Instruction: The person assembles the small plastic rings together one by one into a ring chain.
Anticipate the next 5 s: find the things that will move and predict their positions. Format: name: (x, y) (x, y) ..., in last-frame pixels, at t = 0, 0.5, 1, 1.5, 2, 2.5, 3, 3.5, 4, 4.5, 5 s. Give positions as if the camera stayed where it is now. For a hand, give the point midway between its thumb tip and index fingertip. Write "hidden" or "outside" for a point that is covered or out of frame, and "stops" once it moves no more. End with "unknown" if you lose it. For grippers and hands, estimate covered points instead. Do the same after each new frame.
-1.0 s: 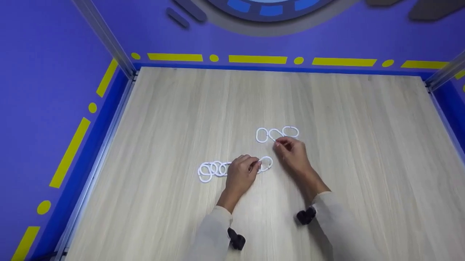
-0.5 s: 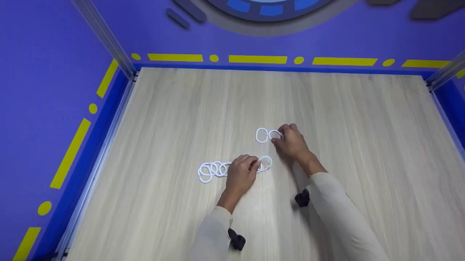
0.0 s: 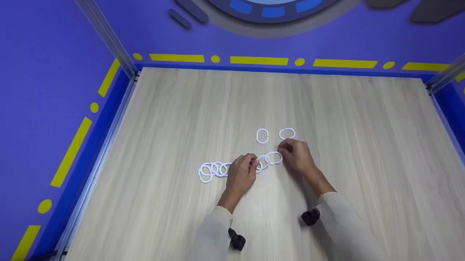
white plastic ring: (274, 158) (273, 164) (271, 162) (276, 160) (276, 163) (276, 164) stops
white plastic ring: (288, 133) (288, 133) (288, 133) (288, 133) (288, 133) (288, 133) (287, 134) (290, 134) (295, 148) (285, 166) (288, 163)
left hand: (260, 162) (259, 162) (258, 163) (260, 164) (272, 167) (276, 169) (276, 171) stops
right hand: (281, 152) (278, 162) (277, 163) (278, 159) (277, 159) (277, 161) (296, 138) (291, 136) (298, 146) (288, 166) (287, 162)

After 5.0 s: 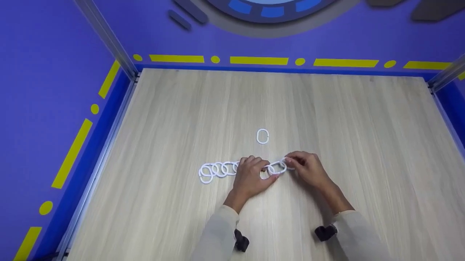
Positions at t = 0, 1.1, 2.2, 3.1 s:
white plastic ring: (263, 136) (263, 136) (308, 159) (293, 167)
right hand: (288, 162) (283, 147) (307, 151) (294, 161)

